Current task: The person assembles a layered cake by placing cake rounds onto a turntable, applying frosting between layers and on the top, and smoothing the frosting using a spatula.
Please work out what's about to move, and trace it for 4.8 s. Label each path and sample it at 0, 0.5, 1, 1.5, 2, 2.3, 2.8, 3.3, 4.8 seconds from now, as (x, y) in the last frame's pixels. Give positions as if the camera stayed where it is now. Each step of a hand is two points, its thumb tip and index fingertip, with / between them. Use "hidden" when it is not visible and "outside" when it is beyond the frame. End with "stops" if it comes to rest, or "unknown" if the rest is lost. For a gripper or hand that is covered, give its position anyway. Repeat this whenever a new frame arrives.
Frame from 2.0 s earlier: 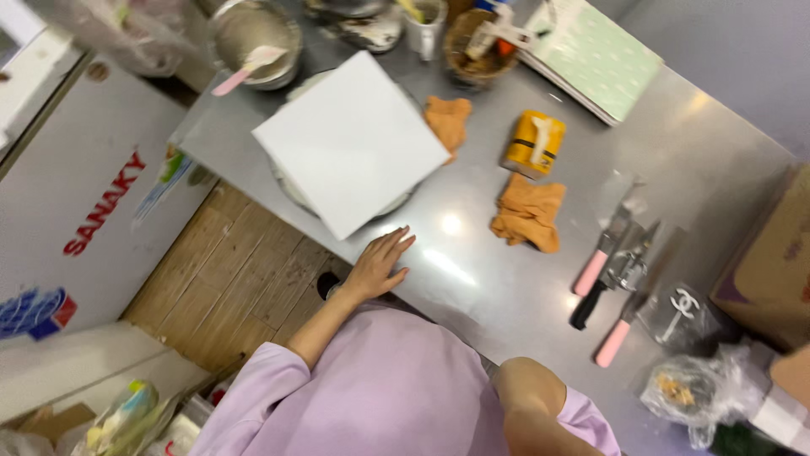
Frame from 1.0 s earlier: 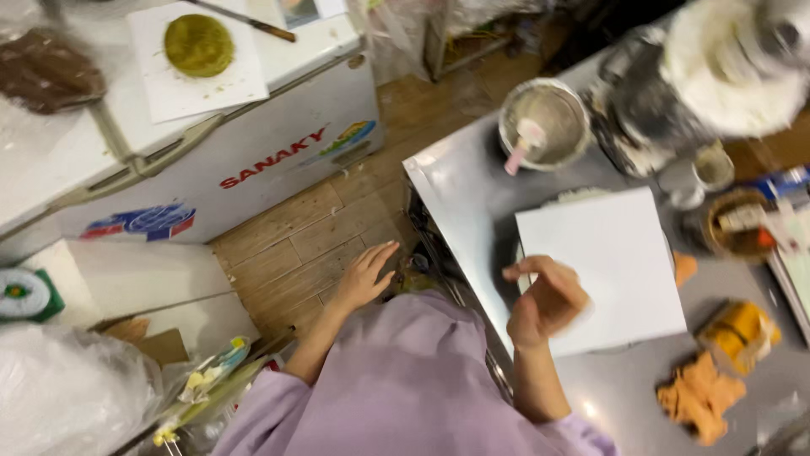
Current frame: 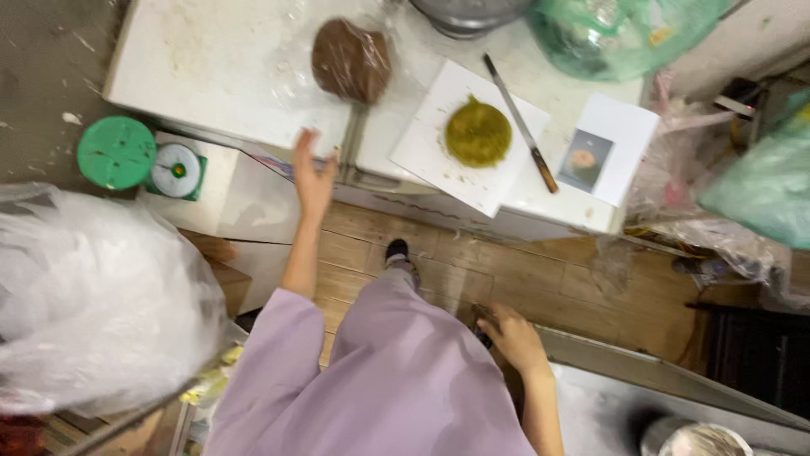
round chocolate cake layer: hidden hidden hidden (350, 55) (271, 106) (363, 103) (533, 154) (537, 124) (537, 124)
clear plastic bag of chocolate cake: (351, 60) (378, 59) (397, 74) (395, 66) (425, 104) (392, 86) stops
long knife with wooden handle: (520, 123) (520, 123) (520, 123) (520, 123) (520, 123) (577, 165) (572, 136) (568, 168) (494, 173)
left hand: (334, 152)/(313, 131) (364, 79)/(353, 39) (398, 78)/(372, 57) (367, 71)/(352, 45) (253, 121)/(247, 105) (346, 135)/(336, 95) (499, 205)/(533, 175) (536, 152)/(544, 118) (530, 132)/(534, 100)
right hand: (481, 319)/(485, 302) (429, 204)/(435, 186) (422, 44)/(428, 44) (378, 68)/(435, 27) (421, 96)/(472, 64) (597, 196)/(608, 179) (566, 208)/(581, 194) (535, 224)/(523, 231) (476, 225)/(466, 237)

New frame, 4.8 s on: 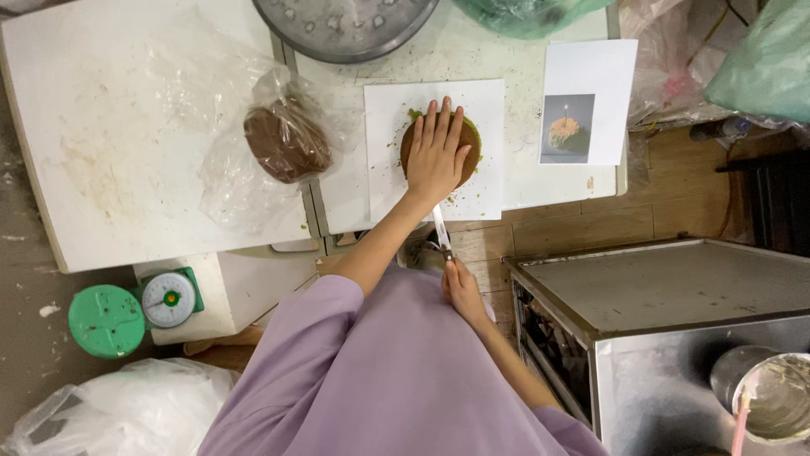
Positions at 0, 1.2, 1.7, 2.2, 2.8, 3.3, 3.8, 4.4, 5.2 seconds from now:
long knife with wooden handle: (439, 225) (506, 130) (522, 144) stops
left hand: (467, 146)/(457, 109) (437, 210)/(462, 173) (478, 210)/(483, 162) (531, 310)/(561, 267) (586, 384)/(604, 365) outside outside outside outside
right hand: (448, 261)/(444, 275) (488, 207)/(508, 182) (485, 227)/(508, 193) (469, 310)/(476, 295) outside outside outside outside outside

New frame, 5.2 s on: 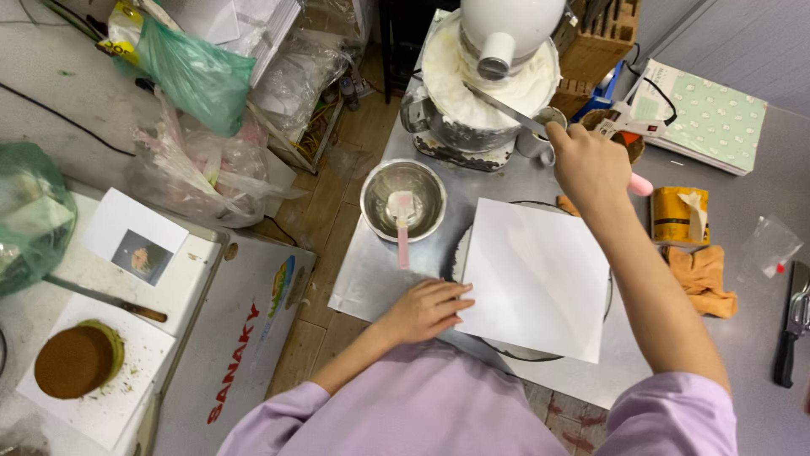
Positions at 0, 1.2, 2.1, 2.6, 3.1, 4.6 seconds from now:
round chocolate cake layer: (72, 362) (72, 362) (72, 362) (72, 362) (89, 367) (531, 274)
wide icing spatula with pink handle: (544, 132) (580, 323) (614, 303) (422, 285) (272, 344) (614, 376)
left hand: (459, 320)/(470, 301) (474, 314)/(469, 281) (472, 307)/(466, 273) (364, 342)/(356, 320) (154, 335)/(89, 327) (549, 302)/(563, 258)
right hand: (563, 146)/(554, 130) (592, 347)/(587, 327) (626, 332)/(628, 313) (440, 328)/(433, 306) (294, 368)/(280, 348) (593, 410)/(605, 392)

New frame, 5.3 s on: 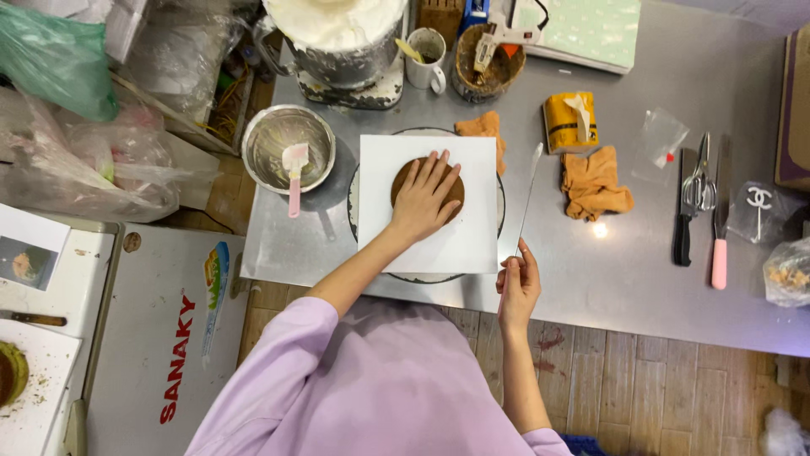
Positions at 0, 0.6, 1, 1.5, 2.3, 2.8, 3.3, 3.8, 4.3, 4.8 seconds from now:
wide icing spatula with pink handle: (524, 228) (482, 41) (417, 35) (425, 121) (507, 240) (488, 226) (387, 34) (336, 33) (369, 51) (421, 140)
left hand: (459, 202)/(459, 164) (379, 220)/(353, 187) (380, 220)/(357, 187) (378, 215)/(354, 182) (370, 213)/(354, 182) (369, 212)/(352, 182) (369, 216)/(350, 187) (369, 215)/(346, 186) stops
right hand: (512, 260)/(520, 241) (513, 48)/(495, 40) (428, 37)/(420, 27) (443, 138)/(428, 119) (522, 250)/(508, 232) (505, 241)/(495, 222) (406, 45)/(396, 27) (346, 30)/(340, 17) (389, 60)/(373, 43) (443, 168)/(429, 140)

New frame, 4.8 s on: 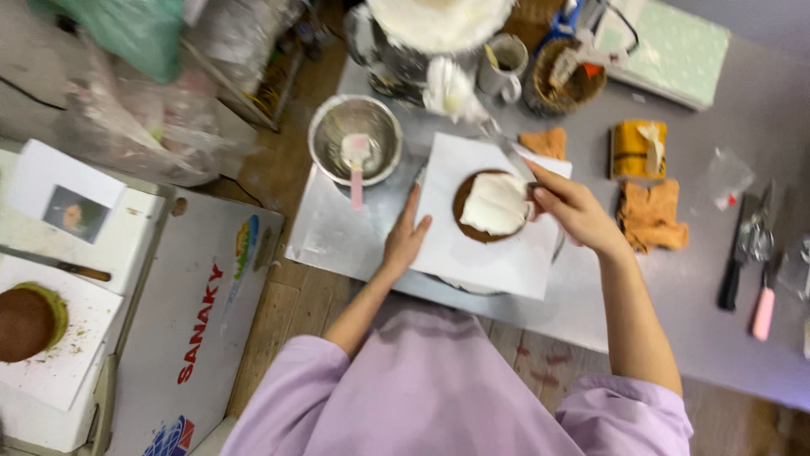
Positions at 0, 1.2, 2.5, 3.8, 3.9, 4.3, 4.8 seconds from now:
round chocolate cake layer: (22, 324) (22, 324) (22, 324) (22, 324) (22, 324) (22, 324) (63, 292)
wide icing spatula with pink handle: (516, 161) (536, 247) (548, 275) (466, 90) (434, 54) (382, 181) (253, 240)
left hand: (430, 219)/(415, 186) (431, 217)/(417, 183) (433, 216)/(419, 183) (433, 228)/(412, 196) (413, 243)/(392, 213) (226, 308)/(209, 296) (94, 306)/(62, 290)
right hand: (535, 193)/(525, 162) (546, 275)/(544, 258) (554, 287)/(550, 273) (480, 117)/(472, 97) (462, 97)/(450, 72) (391, 221)/(394, 195) (267, 269)/(265, 242)

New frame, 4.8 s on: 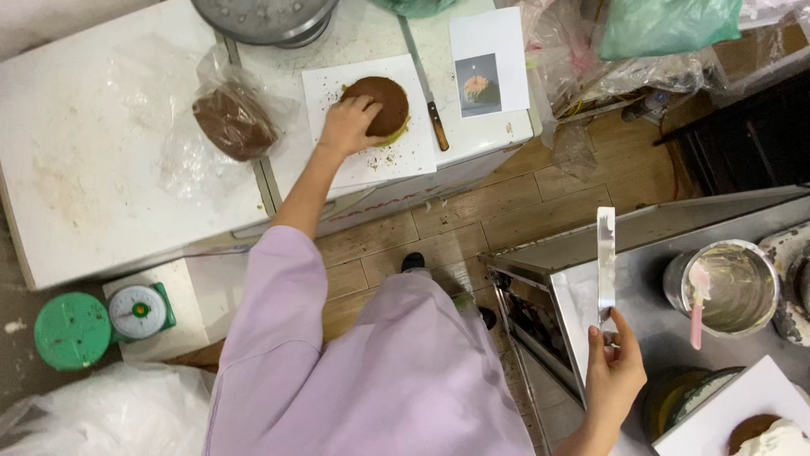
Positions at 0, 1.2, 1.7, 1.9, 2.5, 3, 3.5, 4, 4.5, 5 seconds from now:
round chocolate cake layer: (375, 108) outside outside outside outside outside stops
wide icing spatula with pink handle: (607, 298) outside outside outside outside outside outside outside outside outside
square white cake board: (747, 421) (747, 421) (747, 421) (747, 421) (747, 421) (747, 421) (747, 421) (747, 421) outside outside
round cake turntable: (734, 421) (734, 421) (734, 421) (734, 421) (734, 421) (734, 421) (734, 421) (734, 421) outside outside
left hand: (377, 141)/(375, 105) outside/(770, 435) outside/(796, 442) outside/(783, 431) outside outside (633, 419)/(655, 393) (670, 447)/(698, 427) (690, 423)/(727, 407) (697, 420)/(725, 403)
right hand: (591, 330)/(616, 313) outside outside outside outside outside outside outside outside outside

